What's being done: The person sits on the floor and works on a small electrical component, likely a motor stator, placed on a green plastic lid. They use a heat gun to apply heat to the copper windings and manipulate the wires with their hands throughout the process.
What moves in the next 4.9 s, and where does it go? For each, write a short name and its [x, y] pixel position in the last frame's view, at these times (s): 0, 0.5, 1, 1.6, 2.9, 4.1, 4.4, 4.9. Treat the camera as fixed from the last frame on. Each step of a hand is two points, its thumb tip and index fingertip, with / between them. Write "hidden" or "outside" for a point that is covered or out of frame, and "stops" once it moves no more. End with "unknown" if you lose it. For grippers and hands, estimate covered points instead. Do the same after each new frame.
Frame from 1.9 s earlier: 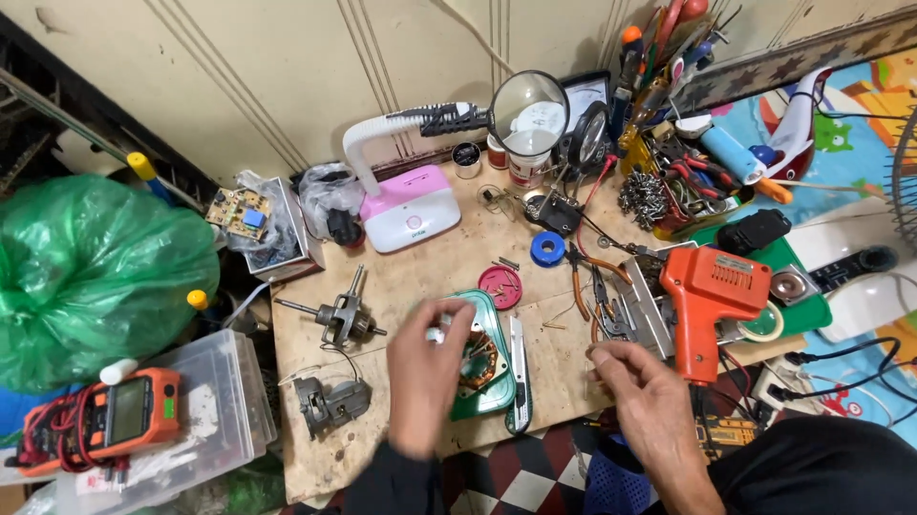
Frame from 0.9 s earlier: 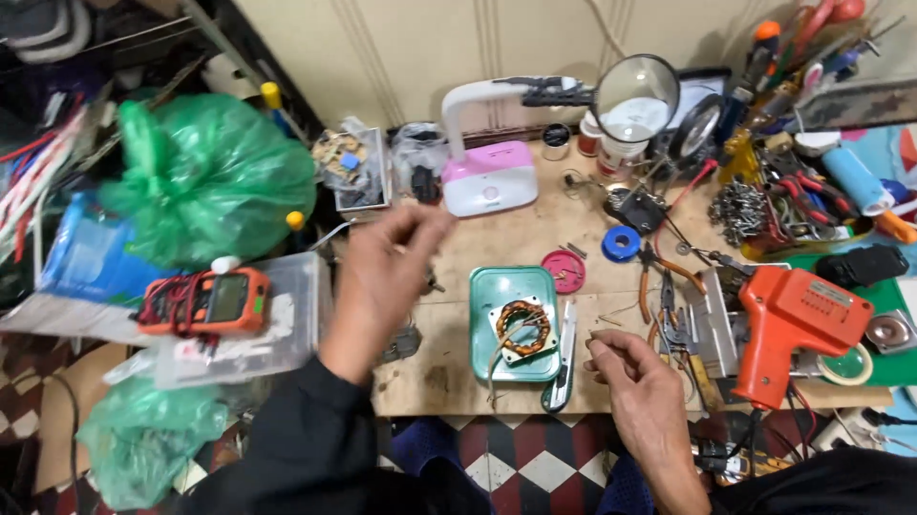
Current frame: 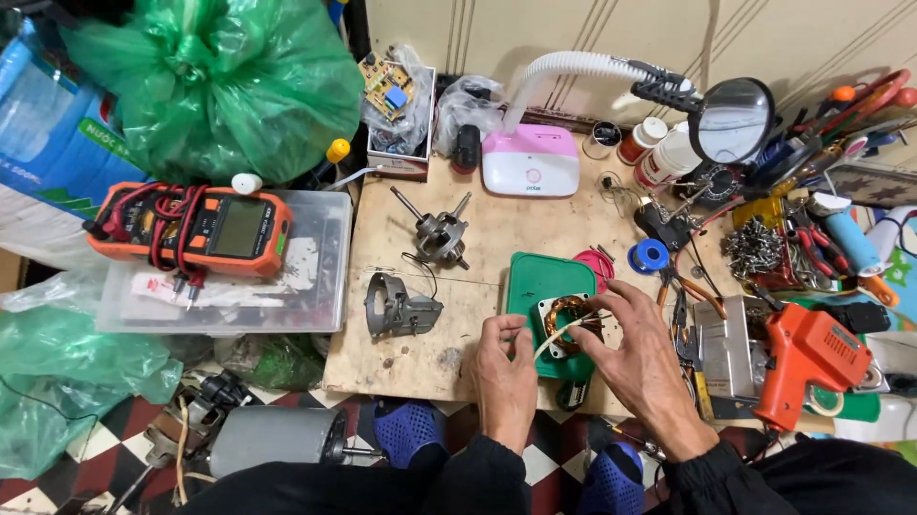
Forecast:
left hand: [522, 332]/[523, 324] [544, 329]/[543, 317] [556, 319]/[565, 308] [567, 317]/[567, 313] [581, 323]/[582, 312] [588, 321]/[586, 316] [586, 320]/[584, 317] [590, 321]/[589, 328]
right hand: [574, 331]/[585, 307] [582, 316]/[582, 313] [620, 332]/[617, 323] [628, 340]/[620, 333] [595, 314]/[589, 314] [604, 311]/[592, 309] [608, 308]/[596, 306] [598, 316]/[592, 322]

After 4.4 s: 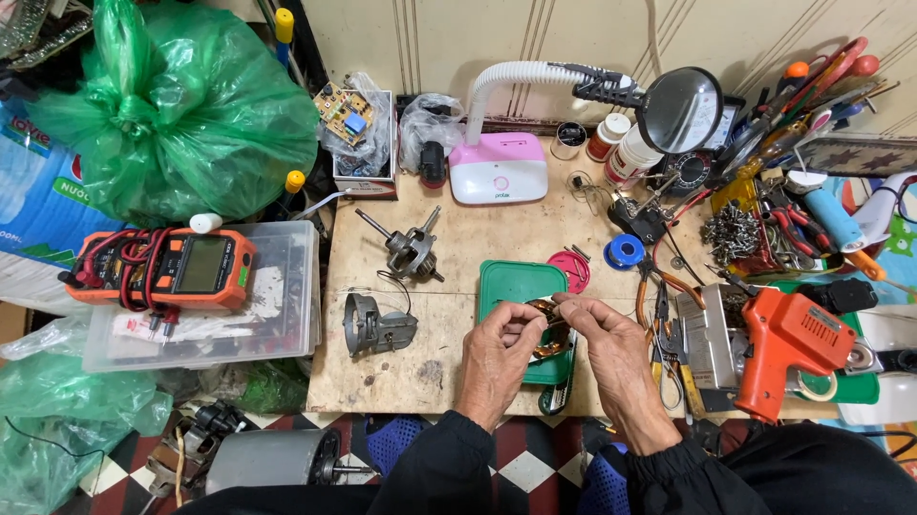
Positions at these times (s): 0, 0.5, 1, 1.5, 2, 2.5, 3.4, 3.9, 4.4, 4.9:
right hand: [562, 308]/[551, 306] [552, 316]/[547, 322] [558, 314]/[551, 317] [559, 311]/[552, 315] [564, 307]/[557, 312] [603, 371]/[595, 360] [574, 336]/[569, 321] [569, 336]/[569, 325] stops

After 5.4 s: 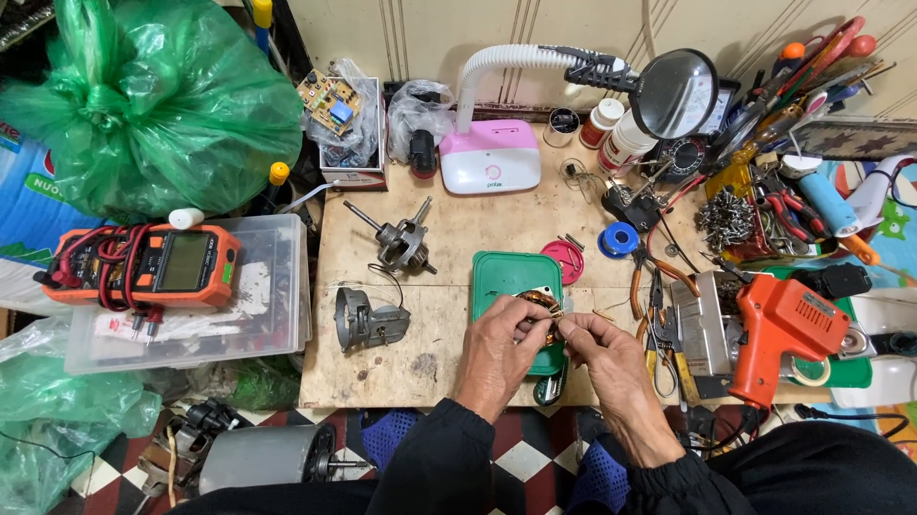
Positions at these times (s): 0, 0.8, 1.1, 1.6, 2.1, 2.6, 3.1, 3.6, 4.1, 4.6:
right hand: [562, 325]/[557, 329] [565, 321]/[558, 327] [569, 321]/[558, 330] [572, 327]/[573, 315] [557, 326]/[555, 317] [561, 326]/[557, 327] [559, 329]/[561, 319] [565, 318]/[563, 322] [574, 319]/[567, 325] [569, 323]/[560, 329]

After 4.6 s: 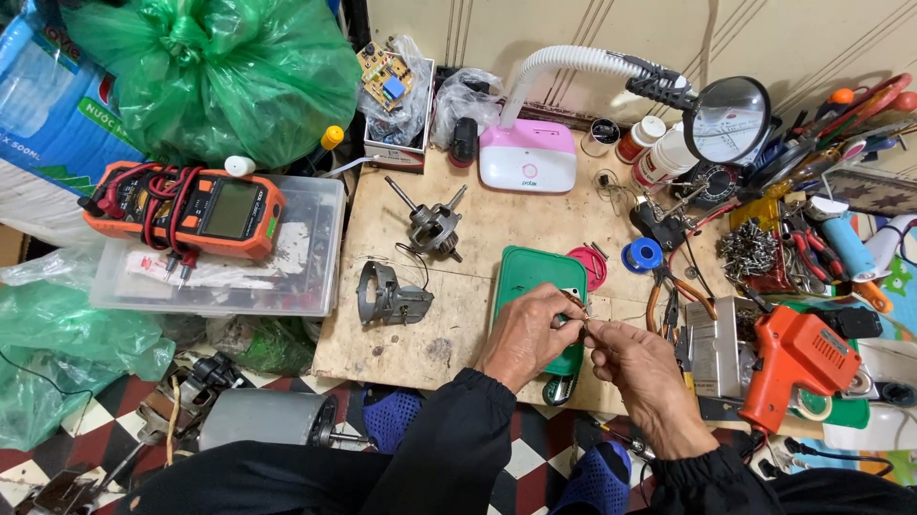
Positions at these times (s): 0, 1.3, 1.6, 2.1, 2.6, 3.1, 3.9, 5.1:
right hand: [594, 326]/[584, 331] [594, 328]/[590, 323] [591, 324]/[585, 321] [603, 330]/[609, 312] [592, 329]/[586, 313] [591, 333]/[592, 322] [593, 324]/[590, 332] [593, 331]/[590, 323]

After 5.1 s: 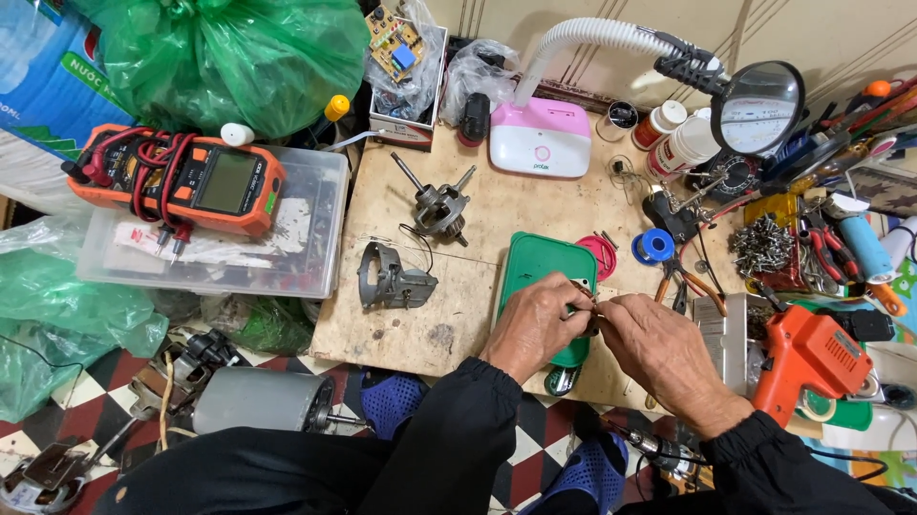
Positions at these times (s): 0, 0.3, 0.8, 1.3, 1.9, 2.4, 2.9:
right hand: [603, 324]/[600, 315] [600, 320]/[597, 315] [606, 314]/[598, 323] [601, 323]/[603, 309] [601, 321]/[599, 315] [619, 313]/[601, 318] [603, 323]/[599, 316]

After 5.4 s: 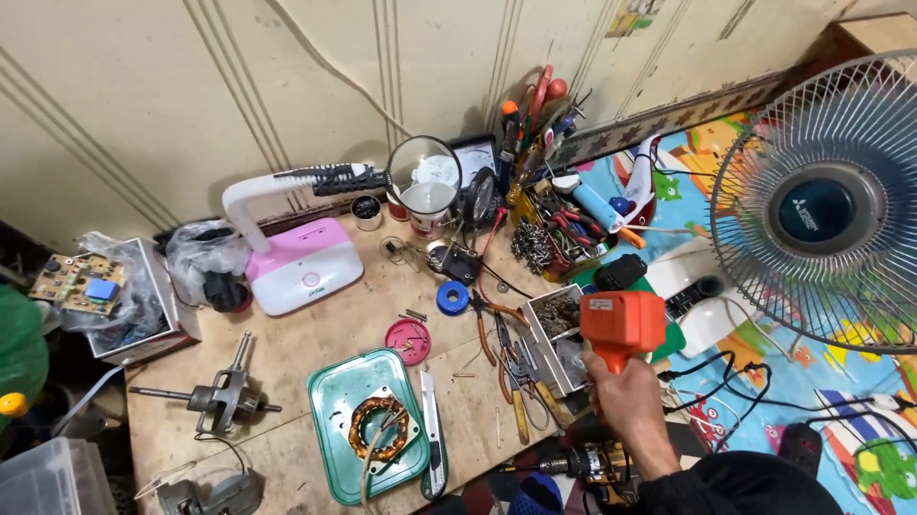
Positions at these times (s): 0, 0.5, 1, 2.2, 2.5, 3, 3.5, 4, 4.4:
orange soldering gun: [620, 323] [616, 327] [610, 414] [612, 431] [624, 421] [626, 422] [570, 423] [524, 427] [517, 430]
right hand: [589, 356]/[590, 375] [586, 356]/[594, 375] [569, 401]/[578, 390] [563, 430]/[578, 421] [567, 423]/[572, 431] [568, 428]/[580, 423] [530, 437]/[530, 454] [494, 440]/[492, 453] [489, 440]/[487, 453]

